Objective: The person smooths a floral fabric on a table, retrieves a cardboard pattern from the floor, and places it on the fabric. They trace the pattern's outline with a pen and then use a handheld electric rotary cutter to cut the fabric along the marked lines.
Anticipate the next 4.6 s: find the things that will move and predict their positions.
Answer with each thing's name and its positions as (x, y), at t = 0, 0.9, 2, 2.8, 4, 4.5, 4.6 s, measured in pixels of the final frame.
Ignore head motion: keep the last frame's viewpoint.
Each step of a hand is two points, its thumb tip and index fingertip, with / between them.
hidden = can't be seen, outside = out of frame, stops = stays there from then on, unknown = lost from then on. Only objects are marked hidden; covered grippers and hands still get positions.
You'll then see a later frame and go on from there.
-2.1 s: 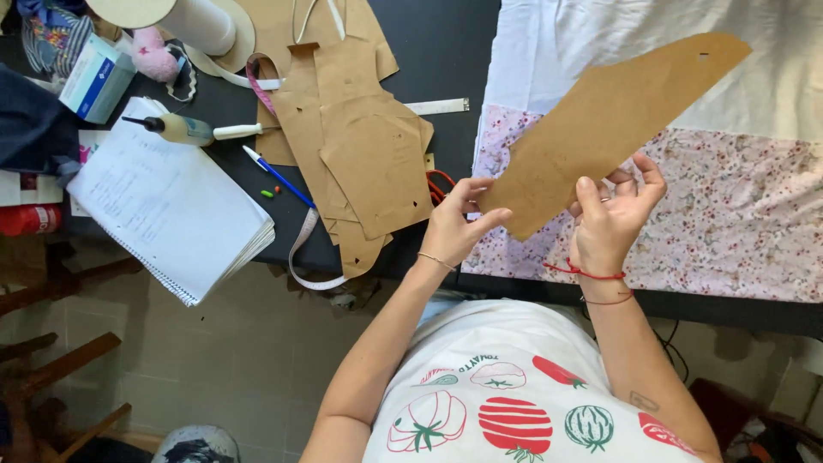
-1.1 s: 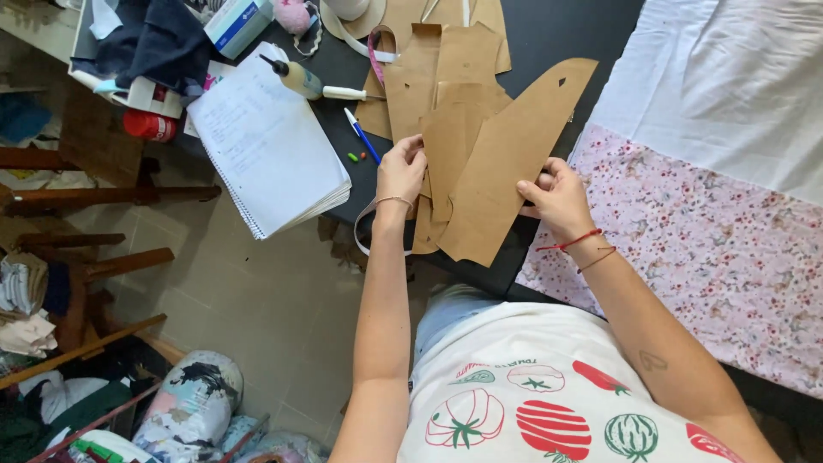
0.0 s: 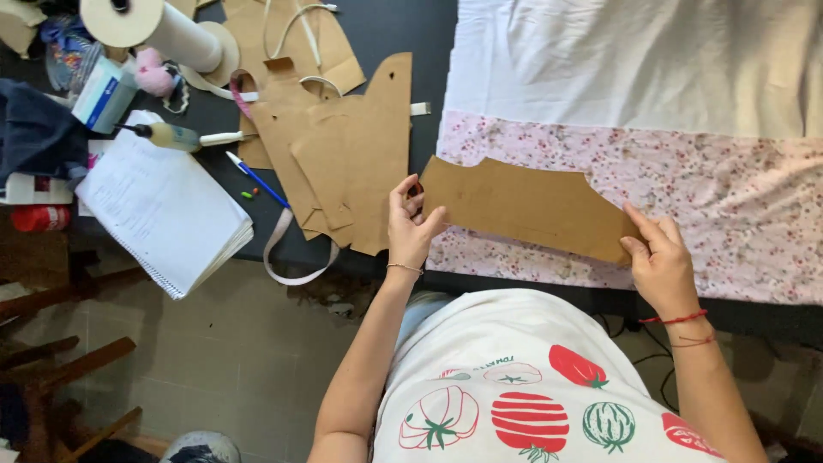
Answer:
folding brown cardboard pattern with center crease: (527, 208) (566, 235) (570, 200) (567, 203) (586, 203) (571, 209) (563, 208)
left hand: (443, 207)/(416, 180) (469, 246)/(444, 203) (474, 192)/(460, 163) (549, 230)/(541, 191) (553, 231)/(548, 188) (507, 227)/(490, 189) (495, 239)/(477, 202)
right hand: (629, 240)/(628, 206) (651, 279)/(644, 279) (658, 212)/(682, 186) (657, 213)/(677, 185) (603, 216)/(636, 178) (602, 219)/(629, 182) (600, 218)/(627, 181)

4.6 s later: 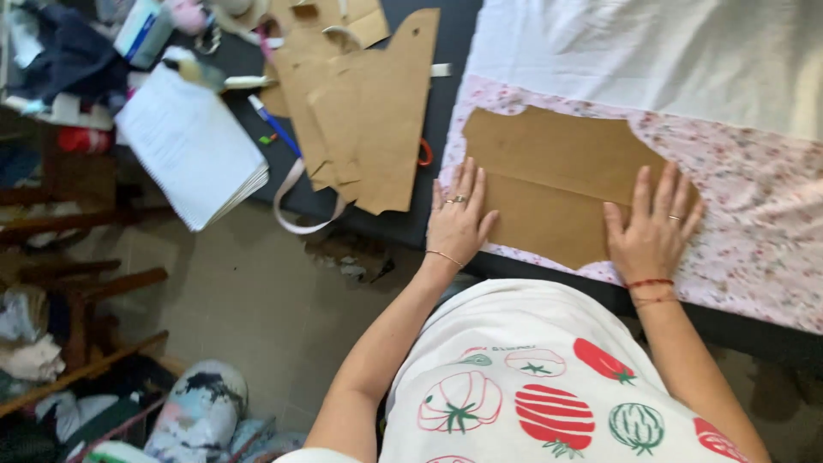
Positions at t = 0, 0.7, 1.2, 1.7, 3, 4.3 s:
folding brown cardboard pattern with center crease: (566, 186) (550, 188) (544, 187) (544, 183) (559, 183) (559, 183)
blue pen with white cap: (275, 126) (264, 125) (249, 129) (597, 156) (474, 169) (512, 73)
left hand: (495, 213)/(481, 171) (282, 151)/(274, 153) (273, 158)/(272, 166) (511, 205)/(510, 182) (513, 225)/(517, 213) (480, 212)/(511, 165)
right hand: (607, 204)/(645, 168) (594, 210)/(631, 174) (602, 204)/(635, 177) (560, 142)/(548, 154) (446, 182)/(442, 179) (476, 88)/(480, 87)

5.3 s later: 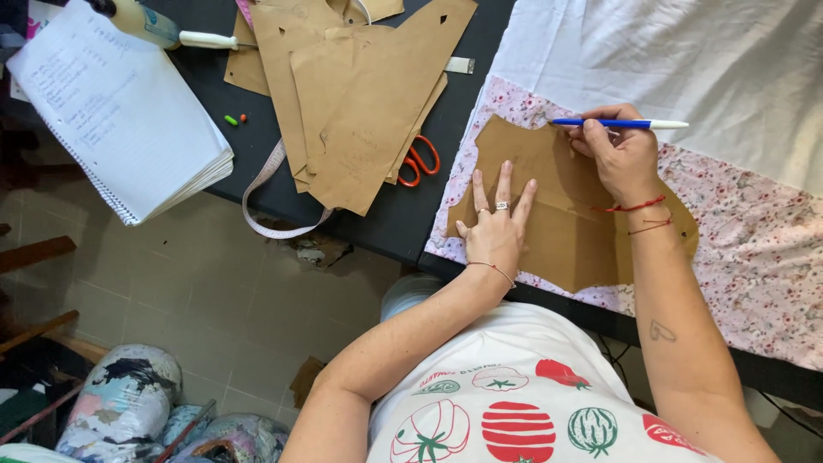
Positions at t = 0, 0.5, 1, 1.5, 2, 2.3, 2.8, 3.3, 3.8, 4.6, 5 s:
blue pen with white cap: (619, 123) (701, 166) (721, 195) (776, 277) (688, 328) (640, 348) (592, 299) (610, 306) (544, 274) (556, 289) (498, 212)
left hand: (523, 252)/(532, 184) (528, 251)/(536, 182) (626, 241)/(640, 233) (649, 248)/(665, 243) (640, 262)/(672, 255) (635, 262)/(678, 256) (491, 249)/(511, 216) (494, 261)/(507, 228) (466, 231)/(483, 223) (471, 234)/(488, 231) (495, 265)/(512, 249)
right hand: (586, 120)/(583, 115) (672, 152)/(669, 147) (688, 176)/(694, 169) (738, 253)/(744, 245) (667, 310)/(680, 304) (606, 324)/(611, 322) (557, 286)/(554, 277) (576, 296)/(572, 288) (514, 268)/(510, 258) (524, 277)/(518, 269) (478, 222)/(474, 213)

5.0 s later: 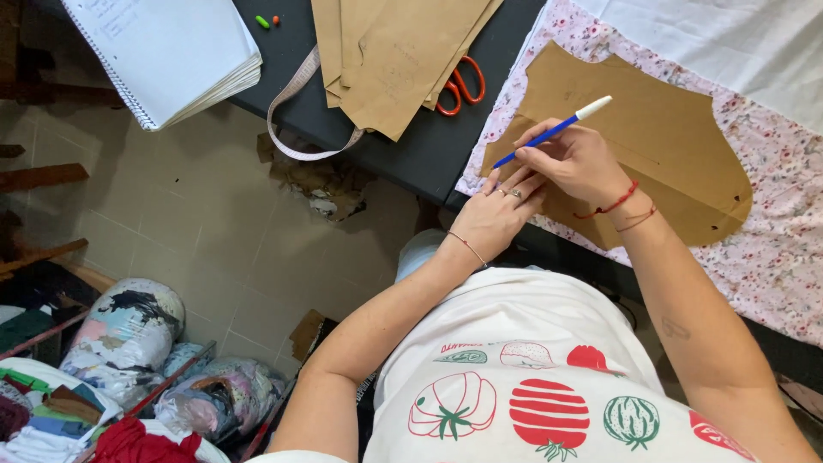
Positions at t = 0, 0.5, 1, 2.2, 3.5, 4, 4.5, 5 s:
folding brown cardboard pattern with center crease: (630, 148) (630, 148) (649, 163) outside outside stops
blue pen with white cap: (552, 131) (610, 113) (821, 280) (812, 272) stops
green electric rotary cutter: hidden hidden outside outside (625, 282) (659, 270) (704, 269) (748, 286)
left hand: (527, 208)/(550, 191) (530, 196)/(545, 188) (558, 155)/(558, 104) outside (602, 233)/(619, 237) (606, 232)/(623, 235) (605, 227)/(618, 236) (603, 234)/(622, 238)
right hand: (523, 148)/(520, 138) (564, 123)/(558, 117) (785, 283)/(793, 289) (786, 402)/(788, 383) (608, 262)/(605, 298) (653, 250)/(635, 289) (696, 259)/(678, 284) (724, 274)/(714, 292)

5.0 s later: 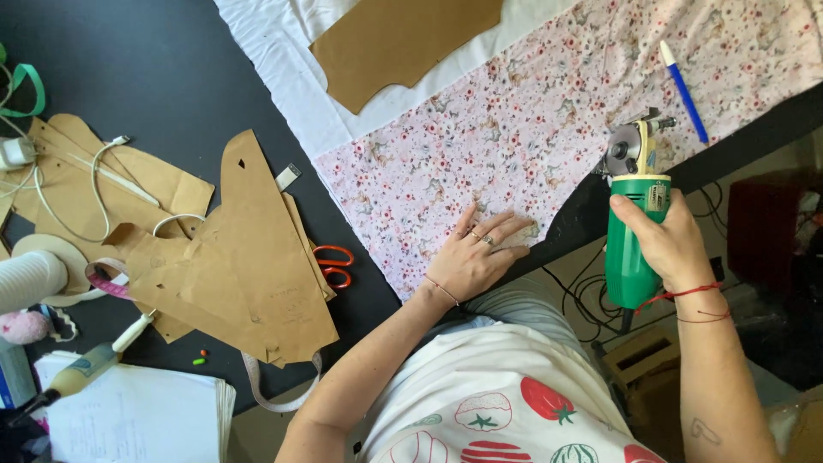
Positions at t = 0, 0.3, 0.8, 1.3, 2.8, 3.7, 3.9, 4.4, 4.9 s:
green electric rotary cutter: (637, 212) (668, 193) (696, 150) (686, 104) (555, 83) (513, 36) (497, 48) (456, 78) (437, 92)
left hand: (514, 261)/(529, 250) (544, 238)/(530, 237) (590, 161)/(594, 141) (590, 162)/(589, 144) (574, 167)/(573, 151) (480, 146)/(482, 127) (478, 147)/(480, 128) (475, 146)/(474, 124) (475, 147)/(475, 131)
right hand: (620, 202)/(636, 203) (642, 184)/(660, 164) (659, 155)/(670, 124) (657, 126)/(673, 94) (542, 108)/(544, 67) (551, 60)/(514, 28) (536, 68)/(499, 40) (495, 94)/(470, 65) (477, 109)/(454, 75)

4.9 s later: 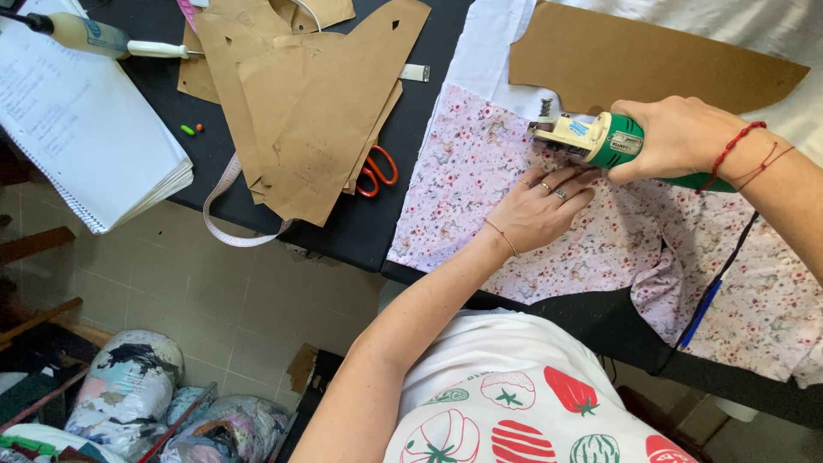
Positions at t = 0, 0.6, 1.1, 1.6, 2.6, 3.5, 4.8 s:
green electric rotary cutter: (617, 141) (643, 156) (640, 157) (640, 164) (702, 276) (642, 323) (631, 314)
left hand: (577, 202)/(590, 192) (517, 151)/(512, 105) (518, 152)/(513, 106) (518, 151)/(513, 106) (559, 206)/(563, 208) (609, 388)/(600, 315) (599, 381)/(589, 311)
right hand: (613, 180)/(618, 140) (639, 193)/(647, 159) (634, 197)/(636, 157) (634, 201)/(631, 156) (665, 287)/(687, 247) outside/(790, 324) (818, 385)/(781, 327)

